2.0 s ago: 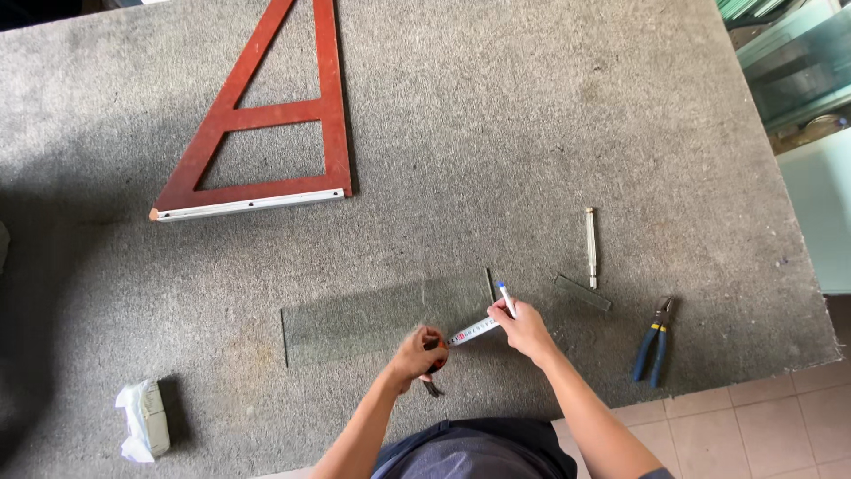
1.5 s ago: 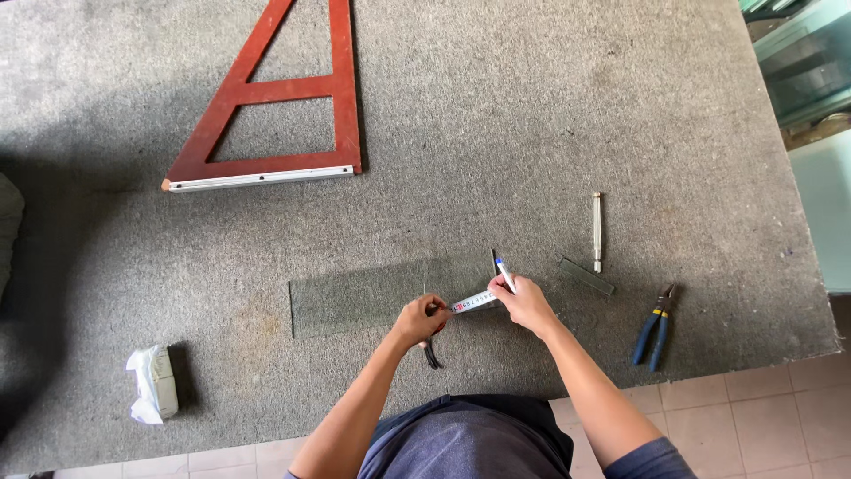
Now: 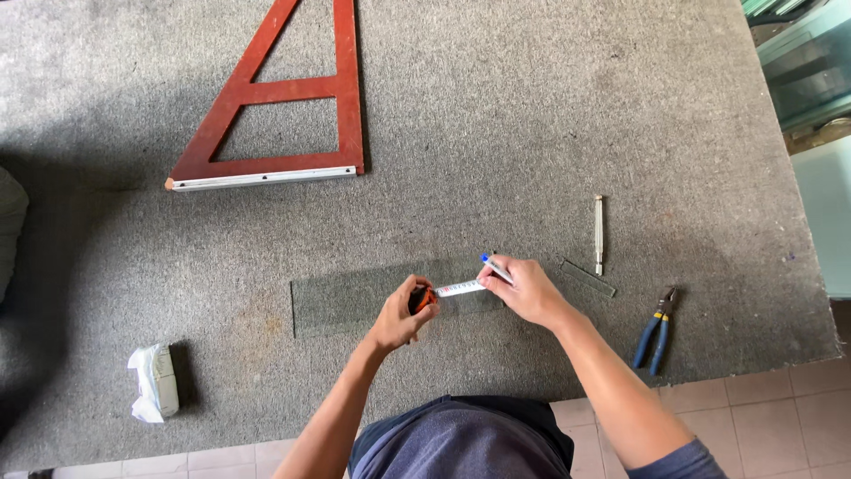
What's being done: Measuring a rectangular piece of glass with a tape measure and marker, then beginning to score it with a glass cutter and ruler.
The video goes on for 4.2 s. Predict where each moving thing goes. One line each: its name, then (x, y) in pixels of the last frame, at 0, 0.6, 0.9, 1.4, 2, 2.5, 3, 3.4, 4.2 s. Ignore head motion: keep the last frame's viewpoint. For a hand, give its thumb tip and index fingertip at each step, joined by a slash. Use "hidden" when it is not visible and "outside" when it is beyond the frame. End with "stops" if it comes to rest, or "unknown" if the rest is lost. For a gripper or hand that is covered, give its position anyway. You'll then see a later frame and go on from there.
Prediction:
black and orange tape measure: (423, 298) (334, 323) (422, 299) (336, 308) (440, 284) (457, 277) stops
white marker with blue end: (497, 269) (616, 241) (483, 274) (582, 257) (522, 262) (526, 246) (561, 237) (525, 249) (520, 254)
left hand: (436, 311)/(432, 293) (348, 329)/(347, 320) (436, 307)/(428, 305) (340, 317)/(348, 307) (434, 289)/(435, 295) (451, 277)/(446, 285) (452, 270)/(429, 279) stops
right hand: (485, 282)/(486, 287) (595, 247)/(592, 249) (468, 283)/(468, 281) (562, 268)/(559, 275) (525, 261)/(513, 270) (527, 253)/(517, 258) (550, 236)/(550, 237) (509, 245)/(518, 250) (502, 247)/(518, 254)

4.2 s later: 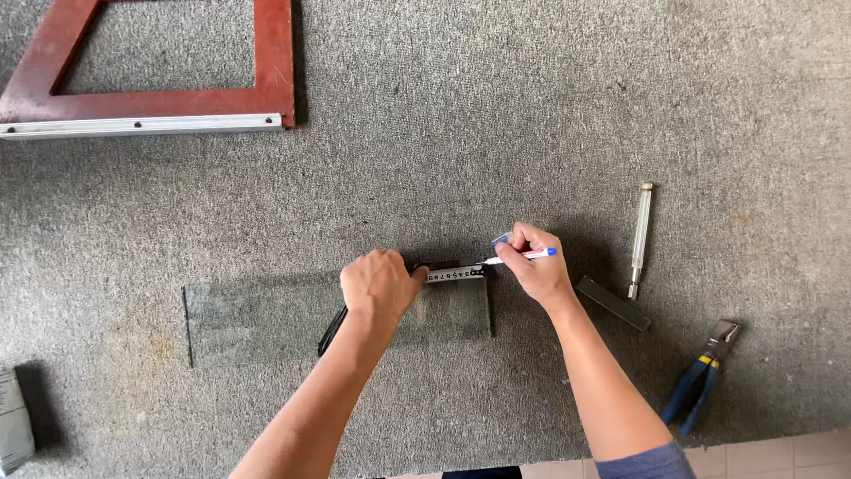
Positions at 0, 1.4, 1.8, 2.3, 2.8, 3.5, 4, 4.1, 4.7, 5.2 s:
white marker with blue end: (521, 257) (515, 255) (519, 252) (506, 256) (504, 256) (506, 254) (497, 258) stops
right hand: (496, 245)/(518, 258) (493, 247)/(513, 259) (495, 238)/(516, 253) (482, 247)/(502, 260) (481, 247)/(501, 258) (483, 244)/(503, 257) (471, 250)/(490, 262) stops

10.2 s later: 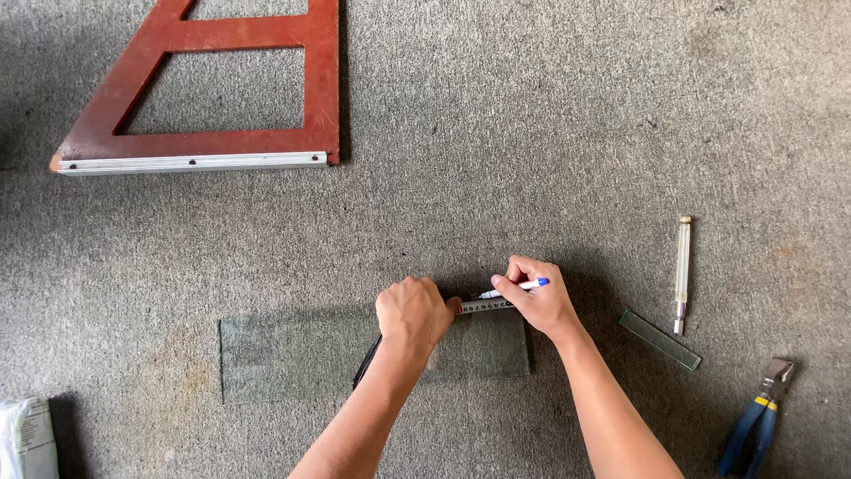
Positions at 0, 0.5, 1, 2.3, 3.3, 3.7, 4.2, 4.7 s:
black and orange tape measure: (467, 307) (466, 307) (466, 309) (465, 309) (457, 308) (424, 310) stops
white marker with blue end: (519, 287) (521, 284) (512, 288) (524, 283) (489, 353) (486, 343) (512, 278) (491, 284)
left hand: (461, 305)/(423, 312) (460, 306)/(423, 312) (457, 304)/(422, 312) (455, 305)/(422, 316) (452, 303)/(418, 309) (404, 311)/(373, 315) stops
right hand: (495, 280)/(515, 294) (495, 275)/(515, 289) (487, 281)/(508, 294) (505, 267)/(522, 287) (501, 351)/(486, 320) (497, 347)/(483, 322) (490, 261)/(485, 288) (468, 289)/(477, 292)

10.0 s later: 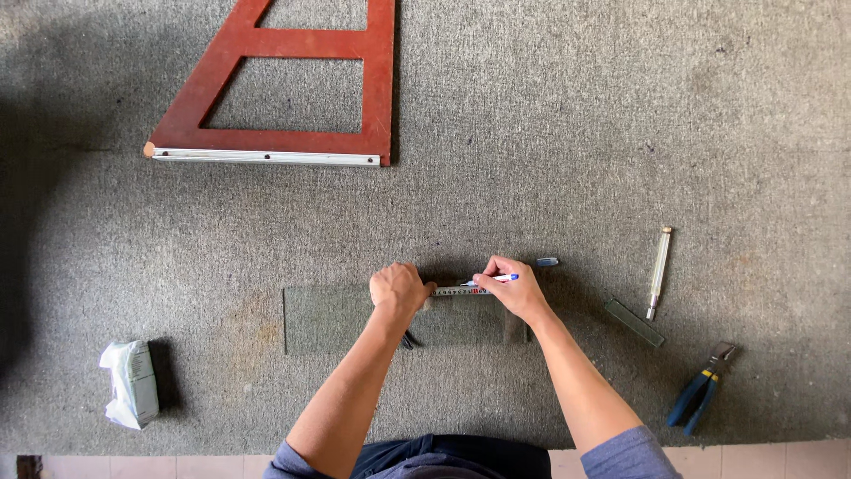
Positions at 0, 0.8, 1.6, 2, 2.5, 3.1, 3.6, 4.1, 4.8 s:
right hand: (476, 280)/(484, 284) (474, 280)/(481, 283) (470, 282)/(477, 284) (470, 281)/(477, 285) (470, 279)/(479, 283) (463, 283)/(471, 285) stops

